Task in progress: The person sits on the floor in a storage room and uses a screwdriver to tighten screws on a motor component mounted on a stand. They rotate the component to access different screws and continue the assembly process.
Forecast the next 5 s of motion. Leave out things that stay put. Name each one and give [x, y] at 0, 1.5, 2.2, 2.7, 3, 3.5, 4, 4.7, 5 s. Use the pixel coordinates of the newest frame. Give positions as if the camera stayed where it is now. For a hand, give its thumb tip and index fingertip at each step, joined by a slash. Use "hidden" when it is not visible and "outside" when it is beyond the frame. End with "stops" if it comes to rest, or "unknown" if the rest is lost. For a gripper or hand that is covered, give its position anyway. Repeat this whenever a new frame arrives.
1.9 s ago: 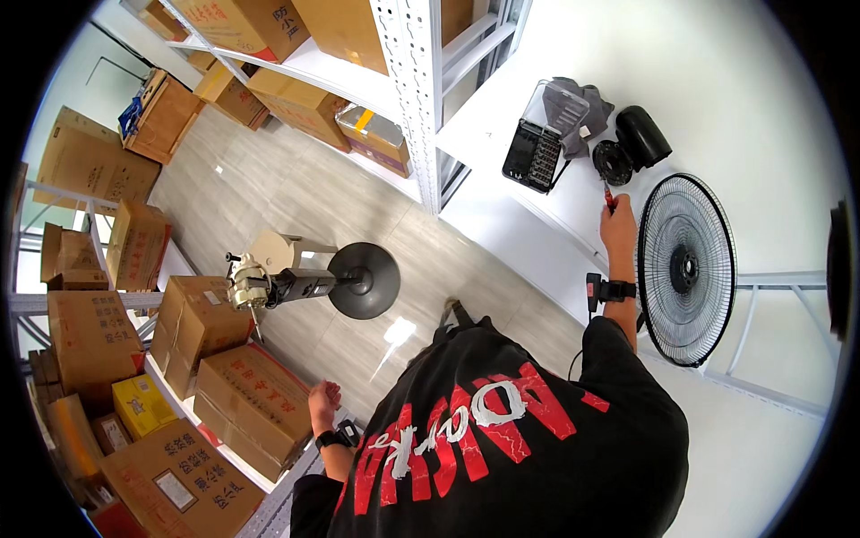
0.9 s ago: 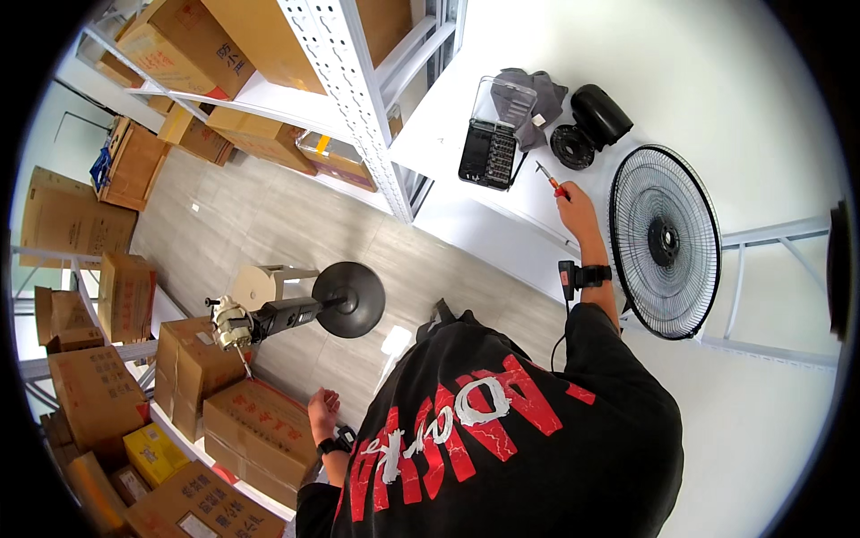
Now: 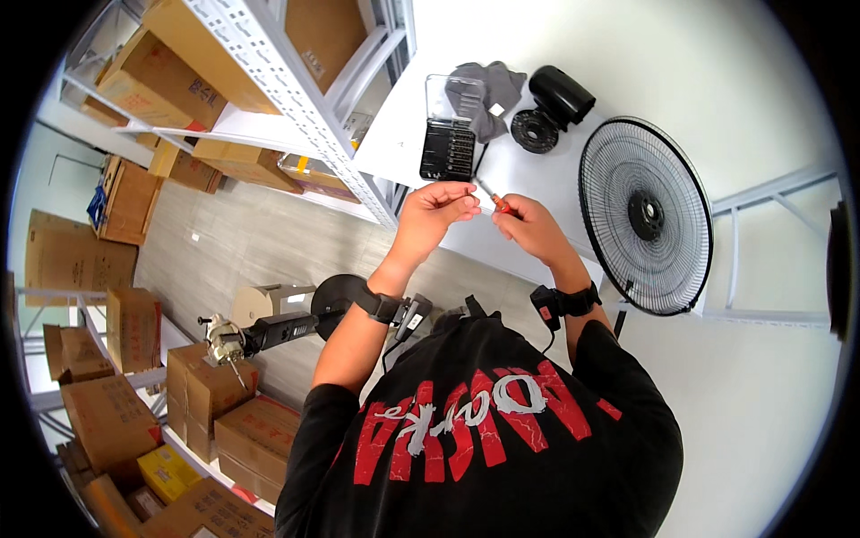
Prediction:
red and black screwdriver: [501, 204] [502, 154] [476, 210] [346, 286] [329, 313] [360, 321] [361, 357] [322, 406] [327, 407]
left hand: [468, 201]/[473, 187] [329, 365]/[332, 364] [317, 379]/[322, 377] [306, 440]/[311, 441] [283, 449]/[291, 452] [241, 404]/[248, 409] [208, 357]/[212, 360] [191, 299]/[195, 303] [193, 240]/[197, 247]
right hand: [494, 219]/[500, 225] [499, 163]/[504, 159] [463, 217]/[478, 228] [334, 296]/[355, 303] [316, 311]/[334, 322] [349, 316]/[366, 334] [355, 344]/[360, 367] [322, 397]/[319, 408] [326, 397]/[319, 405]

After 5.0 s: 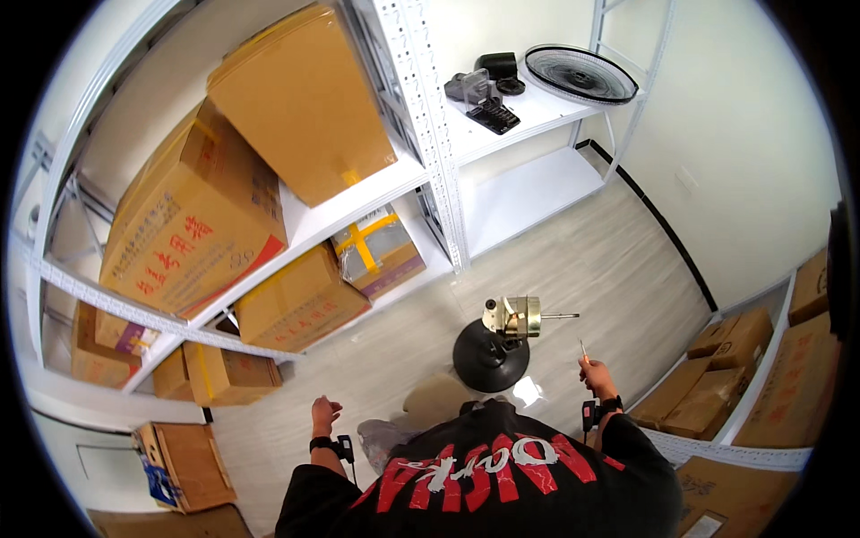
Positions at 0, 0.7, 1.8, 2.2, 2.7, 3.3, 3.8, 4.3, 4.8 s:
red and black screwdriver: [587, 363] [542, 420] [514, 383] [511, 365] [521, 365] [536, 385] [539, 404] [540, 413] [558, 423]
fan motor on black stand: [515, 317] [515, 317] [515, 317] [520, 314] [534, 316] [540, 328] [544, 327] [544, 327] [553, 330]
left hand: [322, 396]/[332, 400] [390, 294]/[390, 300] [488, 305]/[547, 276] [509, 308]/[528, 287] [517, 317]/[529, 295] [514, 339]/[523, 308] [514, 326]/[532, 299] [509, 341]/[542, 302] [512, 348]/[547, 310]
right hand: [580, 357]/[580, 373] [538, 411]/[529, 426] [501, 358]/[517, 371] [505, 340]/[513, 359] [521, 343]/[527, 356] [537, 363]/[540, 374] [528, 401]/[546, 390] [523, 415]/[548, 408] [554, 438]/[567, 447]

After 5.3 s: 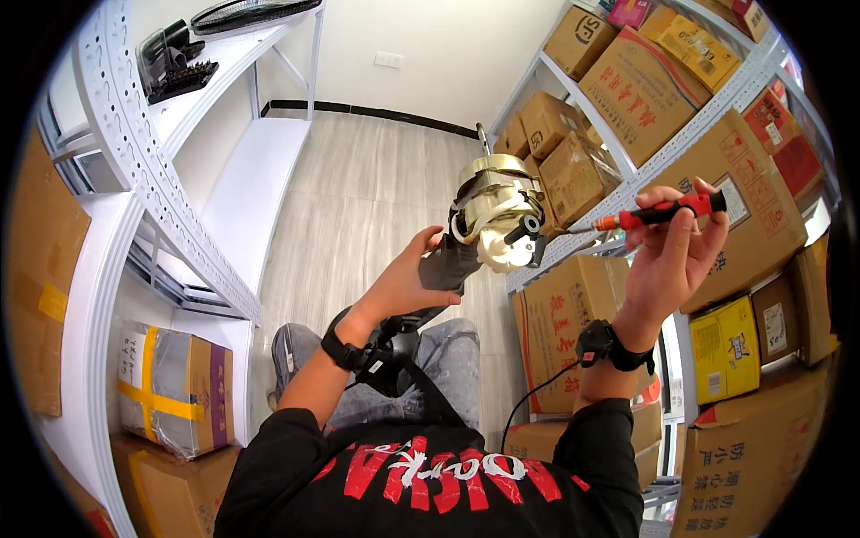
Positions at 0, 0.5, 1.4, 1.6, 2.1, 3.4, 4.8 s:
red and black screwdriver: [645, 217] [609, 203] [600, 201] [598, 200] [598, 200] [590, 184] [592, 192]
left hand: [457, 301]/[439, 227] [451, 304]/[430, 235] [448, 301]/[431, 244] [447, 300]/[430, 244] [445, 298]/[430, 244] [448, 299]/[431, 244] [439, 296]/[427, 249]
right hand: [692, 208]/[694, 181] [649, 185]/[641, 167] [633, 178]/[630, 159] [631, 174]/[629, 157] [624, 176]/[628, 155] [617, 139]/[593, 124] [619, 162]/[632, 124]

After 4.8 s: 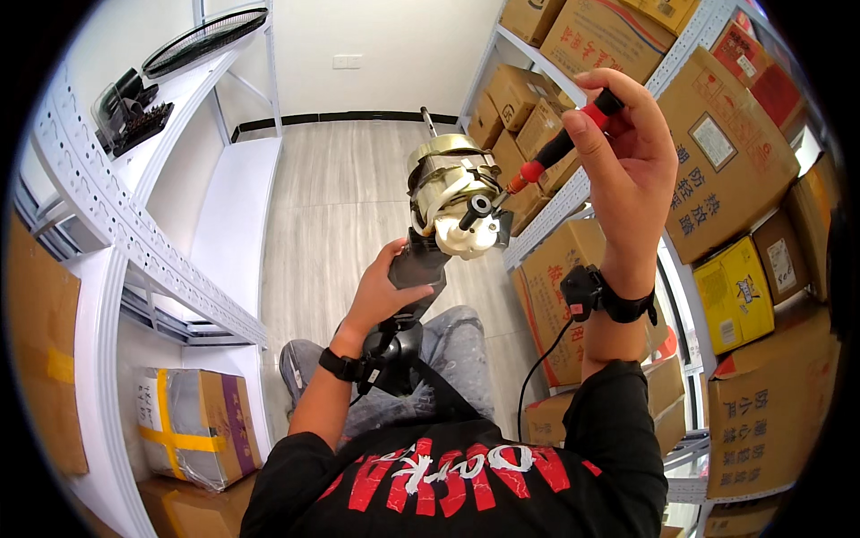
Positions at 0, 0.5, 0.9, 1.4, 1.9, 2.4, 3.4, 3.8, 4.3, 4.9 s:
red and black screwdriver: [548, 155] [546, 154] [545, 157] [547, 161] [554, 173] [564, 175] [603, 218] [563, 260] stops
fan motor on black stand: [457, 196] [448, 195] [446, 194] [450, 196] [446, 194] [434, 191] [433, 185] [457, 189] [465, 191] [473, 191]
left hand: [427, 289]/[407, 243] [426, 290]/[407, 242] [426, 289]/[405, 241] [425, 290]/[406, 243] [426, 289]/[406, 243] [423, 287]/[405, 244] [407, 254]/[369, 150] [475, 257]/[446, 116] [489, 253]/[443, 132] [496, 247]/[446, 138]
right hand: [573, 116]/[579, 72] [582, 132]/[587, 66] [574, 142]/[593, 72] [567, 145]/[591, 66] [580, 145]/[597, 97] [589, 146]/[616, 108] [636, 228]/[657, 212] [579, 285]/[610, 288] [576, 286]/[605, 293] [572, 288]/[602, 276]

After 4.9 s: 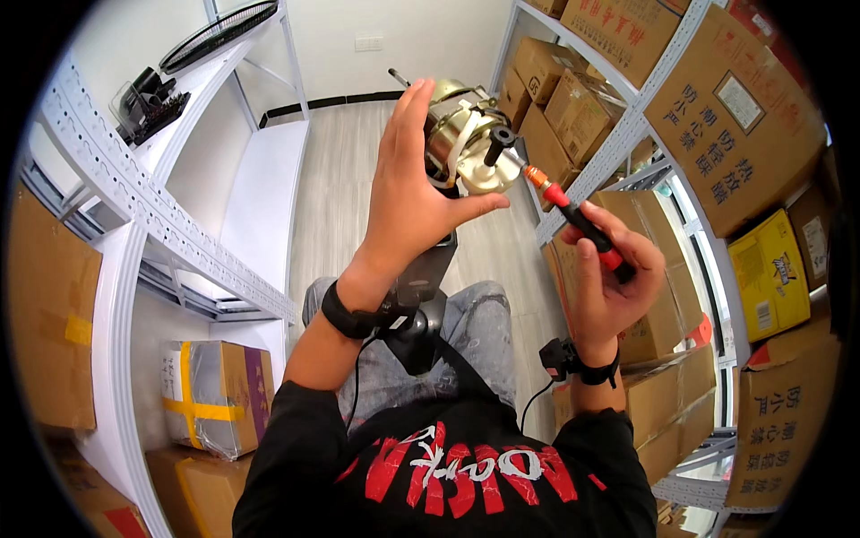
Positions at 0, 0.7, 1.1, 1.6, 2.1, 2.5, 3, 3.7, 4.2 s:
red and black screwdriver: [571, 213] [558, 218] [553, 211] [551, 211] [534, 216] [547, 208] [536, 207] [555, 205] [544, 206]
fan motor on black stand: [469, 141] [458, 140] [456, 139] [454, 138] [450, 136] stops
right hand: [581, 242]/[615, 226] [562, 253]/[579, 232] [554, 250]/[574, 228] [551, 252]/[571, 229] [525, 263]/[553, 234] [546, 247]/[566, 216] [545, 262]/[543, 226] [554, 239]/[579, 191] [551, 247]/[561, 206]

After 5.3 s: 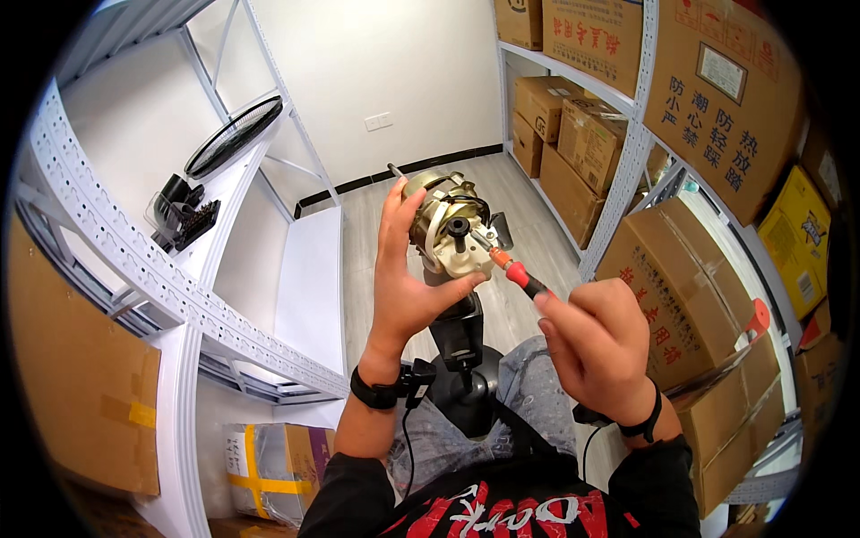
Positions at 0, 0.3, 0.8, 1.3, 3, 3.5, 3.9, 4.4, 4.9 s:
red and black screwdriver: [531, 285] [534, 284] [541, 281] [541, 282] [544, 282] [544, 287] [550, 288] [541, 286] [540, 289]
right hand: [547, 321]/[546, 292] [553, 314]/[550, 284] [554, 318]/[559, 276] [557, 313]/[562, 279] [557, 305]/[568, 270] [561, 310]/[568, 288] [566, 309]/[575, 289] [558, 312]/[569, 291] [556, 317]/[570, 299]

